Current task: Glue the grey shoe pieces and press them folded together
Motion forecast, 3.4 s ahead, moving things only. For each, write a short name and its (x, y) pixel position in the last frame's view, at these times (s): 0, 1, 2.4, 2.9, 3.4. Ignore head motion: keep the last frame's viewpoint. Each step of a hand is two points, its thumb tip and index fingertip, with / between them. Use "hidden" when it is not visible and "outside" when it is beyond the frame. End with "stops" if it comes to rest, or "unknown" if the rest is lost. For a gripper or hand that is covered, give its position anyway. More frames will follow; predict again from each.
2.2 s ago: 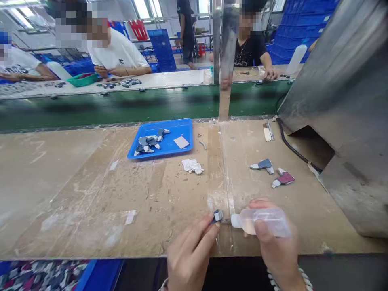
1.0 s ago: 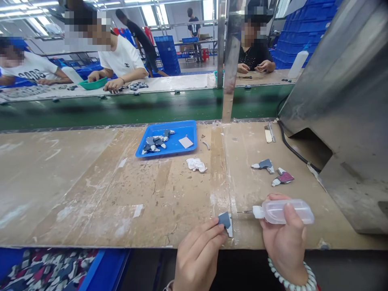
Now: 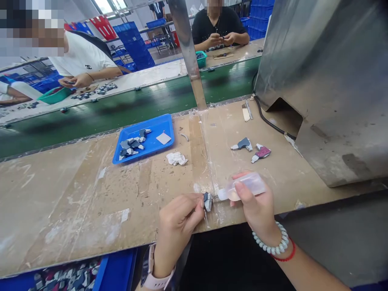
clear plastic glue bottle: (244, 188) (238, 191) (231, 180) stops
grey and white shoe piece: (207, 201) (207, 202) (190, 257) outside outside
left hand: (203, 203)/(208, 207) (201, 200)/(207, 207) (186, 284)/(191, 245) outside outside
right hand: (232, 182)/(233, 181) (226, 187)/(229, 185) (240, 192)/(249, 174) outside unknown

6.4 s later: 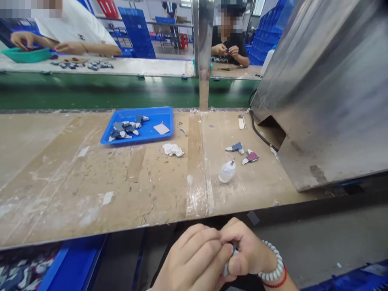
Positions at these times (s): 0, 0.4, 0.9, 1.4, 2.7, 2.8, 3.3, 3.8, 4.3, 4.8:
grey and white shoe piece: (231, 257) (230, 263) (227, 266) (231, 266) (230, 254) (229, 254) (222, 261) (220, 256) (229, 249) (230, 252)
left hand: (232, 265)/(233, 255) (228, 264)/(235, 256) (227, 269)/(231, 261) (234, 272)/(238, 261) (231, 259)/(236, 250) (232, 260)/(235, 249) (233, 260)/(232, 253) (229, 250)/(230, 250) (238, 253)/(237, 241) (239, 251)/(236, 243)
right hand: (228, 287)/(226, 272) (229, 284)/(223, 277) outside/(226, 273) outside/(226, 276) (223, 271)/(221, 249) (221, 269)/(221, 248) (222, 264)/(218, 251) (222, 251)/(217, 246) (235, 245)/(211, 235) (235, 248)/(223, 242)

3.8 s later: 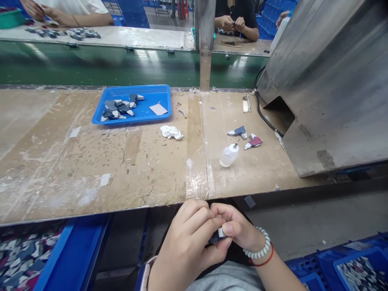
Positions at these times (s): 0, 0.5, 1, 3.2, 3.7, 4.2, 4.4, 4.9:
grey and white shoe piece: (218, 234) (227, 229) (228, 231) hidden hidden hidden hidden hidden
grey, maroon and white shoe piece: (255, 142) (255, 142) (255, 142) (255, 142) (266, 149) (262, 223) (242, 251) (229, 255)
left hand: (227, 230)/(228, 230) (236, 232)/(235, 221) (237, 231)/(234, 223) unknown
right hand: (220, 231)/(215, 225) (234, 225)/(209, 216) (233, 228)/(221, 222) (248, 147)/(252, 137) (256, 153)/(263, 143) (275, 276)/(247, 180) (246, 290)/(227, 188) (229, 249)/(209, 207)

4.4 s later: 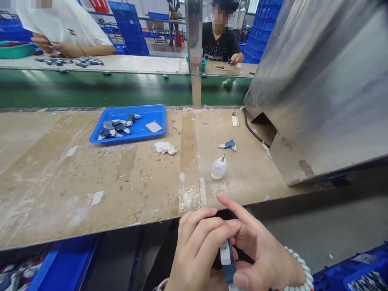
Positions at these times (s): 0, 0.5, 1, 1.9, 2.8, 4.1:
grey, maroon and white shoe piece: (228, 262) (217, 267) (214, 267) (201, 250) (194, 228) (184, 192)
left hand: (229, 241)/(234, 235) (224, 241)/(225, 237) (211, 242)/(218, 244) (191, 233)/(192, 248) (199, 249)/(192, 214) (182, 202)/(185, 197)
right hand: outside/(217, 200) (219, 262)/(201, 220) (213, 261)/(198, 222) (203, 259)/(197, 241) (198, 234)/(193, 216) (209, 174)/(213, 161)

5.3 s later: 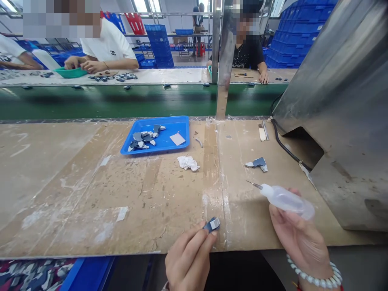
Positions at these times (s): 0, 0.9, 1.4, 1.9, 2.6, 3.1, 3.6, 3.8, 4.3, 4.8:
clear plastic glue bottle: (287, 201) (258, 227) (258, 224) (274, 223) (280, 214) (280, 213) (280, 212) (281, 211) (291, 214) (283, 219)
grey, maroon and white shoe piece: (212, 225) (213, 226) (212, 227) (215, 230) (228, 235) (230, 232) (231, 230) (233, 229) (232, 229) (229, 227)
left hand: (204, 237)/(214, 236) (203, 243)/(214, 237) (203, 241)/(215, 237) (204, 246)/(216, 245) (228, 240)/(230, 235) (234, 239)/(230, 240) (232, 237)/(227, 244) (233, 235)/(229, 239) (235, 237)/(230, 234) (228, 234)/(231, 243)
right hand: (286, 208)/(290, 193) (250, 224)/(255, 215) (252, 219)/(256, 214) (271, 214)/(269, 208) (279, 204)/(270, 202) (276, 203)/(270, 201) (276, 204)/(271, 202) (277, 204)/(271, 201) (289, 207)/(284, 206) (272, 211)/(271, 207)

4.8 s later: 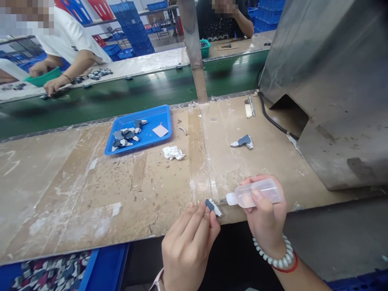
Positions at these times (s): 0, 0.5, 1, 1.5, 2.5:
right hand: (250, 187)/(252, 184) (245, 186)/(249, 184) (244, 185)/(251, 187) (239, 187)/(249, 188) (239, 185)/(248, 188)

